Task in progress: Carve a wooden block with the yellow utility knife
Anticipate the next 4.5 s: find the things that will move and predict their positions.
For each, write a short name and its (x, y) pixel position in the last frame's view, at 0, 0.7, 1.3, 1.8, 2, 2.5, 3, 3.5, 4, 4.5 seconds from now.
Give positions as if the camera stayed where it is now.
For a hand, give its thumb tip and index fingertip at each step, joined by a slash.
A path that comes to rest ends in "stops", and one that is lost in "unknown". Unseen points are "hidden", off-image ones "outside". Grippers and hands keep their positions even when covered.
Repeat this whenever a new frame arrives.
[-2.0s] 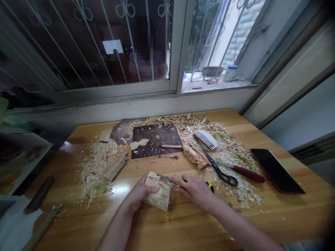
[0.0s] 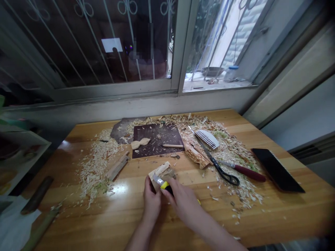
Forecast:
pale wooden block: (162, 176) (161, 176) (159, 175) (156, 176) (154, 176) (155, 177) (154, 182) (153, 178) (151, 180) (150, 179)
yellow and black utility knife: (169, 188) (180, 169) (169, 189) (178, 169) (185, 165) (167, 186) (186, 166) (167, 184) (171, 177) (165, 178)
left hand: (163, 184)/(156, 173) (161, 181)/(155, 175) (164, 187)/(156, 177) (159, 183)/(154, 177) (156, 183)/(152, 177) (157, 188)/(150, 183) (155, 188)/(148, 188) (155, 186)/(148, 185) (152, 186)/(145, 185) (152, 183)/(146, 183)
right hand: (165, 190)/(167, 187) (180, 170)/(183, 170) (161, 190)/(167, 187) (173, 170)/(178, 170) (178, 165)/(184, 168) (160, 187)/(166, 184) (177, 167)/(184, 169) (159, 186)/(164, 182) (164, 177)/(170, 175) (158, 180)/(163, 176)

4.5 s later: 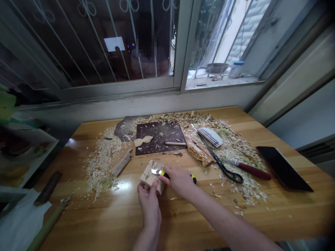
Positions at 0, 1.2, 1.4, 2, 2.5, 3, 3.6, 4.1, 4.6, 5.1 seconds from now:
pale wooden block: (153, 176) (156, 161) (149, 165) (156, 171) (157, 172) (155, 171) (159, 178) (155, 172) (154, 172) (151, 172)
yellow and black utility knife: (167, 175) (186, 166) (183, 165) (177, 182) (177, 184) (176, 181) (184, 160) (176, 187) (175, 181) (172, 173)
left hand: (155, 180)/(149, 179) (155, 173)/(153, 160) (147, 166)/(146, 163) (152, 174)/(152, 173) (155, 176)/(156, 178) (154, 177)/(156, 179) (156, 183)/(158, 181) (152, 178)/(153, 180) (152, 178)/(154, 178) (150, 178)/(152, 177)
right hand: (160, 177)/(165, 173) (183, 167)/(183, 159) (183, 169)/(181, 160) (178, 184)/(178, 180) (182, 188)/(180, 184) (182, 184)/(179, 178) (186, 164)/(187, 162) (181, 191)/(180, 187) (180, 185)/(178, 180) (176, 176)/(176, 173)

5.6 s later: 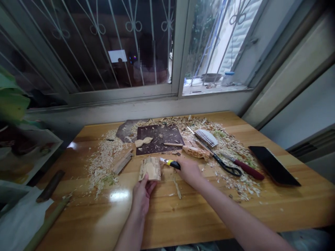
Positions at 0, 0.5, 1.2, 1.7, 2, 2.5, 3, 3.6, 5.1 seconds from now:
pale wooden block: (150, 169) (150, 168) (156, 162) (151, 157) (151, 156) (149, 157) (151, 158) (150, 157) (155, 162)
yellow and black utility knife: (174, 165) (171, 184) (174, 154) (170, 163) (170, 167) (170, 164) (172, 157) (168, 163) (178, 151)
left hand: (148, 175)/(149, 175) (146, 174)/(147, 174) (155, 166)/(156, 166) (151, 161)/(152, 160) (151, 160)/(152, 161) (151, 161)/(152, 161) (151, 163)/(152, 163) (151, 162)/(152, 161) (155, 166)/(156, 165)
right hand: (177, 167)/(179, 165) (175, 188)/(173, 185) (176, 158)/(176, 156) (174, 165)/(174, 164) (174, 170)/(173, 168) (174, 166)/(173, 164) (176, 160)/(174, 158) (172, 165)/(171, 163) (179, 154)/(180, 153)

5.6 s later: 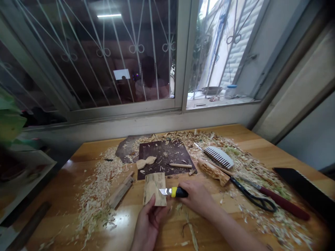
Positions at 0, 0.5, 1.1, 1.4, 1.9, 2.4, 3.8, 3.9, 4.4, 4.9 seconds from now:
pale wooden block: (155, 189) (153, 187) (156, 192) (154, 189) (153, 187) (159, 191) (155, 191) (155, 191) (159, 195) (153, 191)
yellow and black utility knife: (180, 192) (175, 189) (183, 173) (176, 188) (174, 189) (183, 179) (179, 190) (179, 192) (183, 171) (177, 194)
right hand: (182, 195)/(182, 193) (178, 194)/(179, 190) (182, 180)/(183, 177) (179, 191)/(180, 187) (177, 193)/(176, 189) (183, 182)/(185, 181) (181, 194)/(182, 191) (181, 194)/(182, 192) (182, 178)/(184, 175) (181, 197)/(181, 195)

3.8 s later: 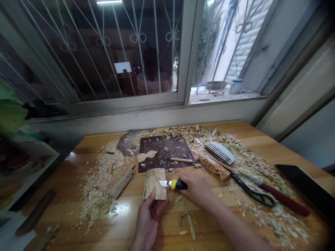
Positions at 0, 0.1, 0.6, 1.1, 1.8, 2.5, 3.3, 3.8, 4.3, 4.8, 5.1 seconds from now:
yellow and black utility knife: (179, 184) (178, 185) (184, 166) (177, 187) (184, 168) (179, 176) (175, 190) (175, 184) (178, 185) (175, 185) (180, 171)
right hand: (181, 187)/(182, 185) (181, 188)/(181, 185) (182, 172)/(184, 170) (181, 191)/(180, 189) (184, 172)/(185, 170) (183, 177)/(181, 172) (177, 195)/(177, 192) (177, 185)/(178, 183) (180, 188)/(180, 185) (177, 187)/(177, 184) (181, 174)/(182, 173)

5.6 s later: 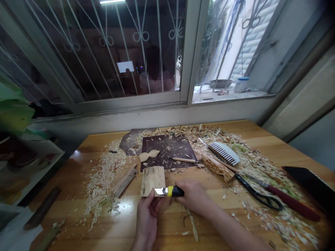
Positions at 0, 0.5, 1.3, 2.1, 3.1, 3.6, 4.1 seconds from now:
pale wooden block: (153, 181) (161, 186) (154, 182) (158, 185) (154, 184) (156, 185) (160, 185)
yellow and black utility knife: (176, 191) (183, 173) (178, 190) (178, 178) (177, 190) (175, 180) (180, 174)
left hand: (155, 191)/(157, 189) (161, 194)/(161, 193) (157, 190)/(158, 188) (160, 193)/(157, 186) (157, 192)/(155, 186) (158, 192)/(156, 187) (162, 194)/(161, 189)
right hand: (178, 195)/(179, 192) (185, 176)/(185, 174) (180, 195)/(180, 192) (180, 183)/(179, 180) (180, 193)/(179, 190) (178, 184)/(178, 181) (183, 177)/(184, 175)

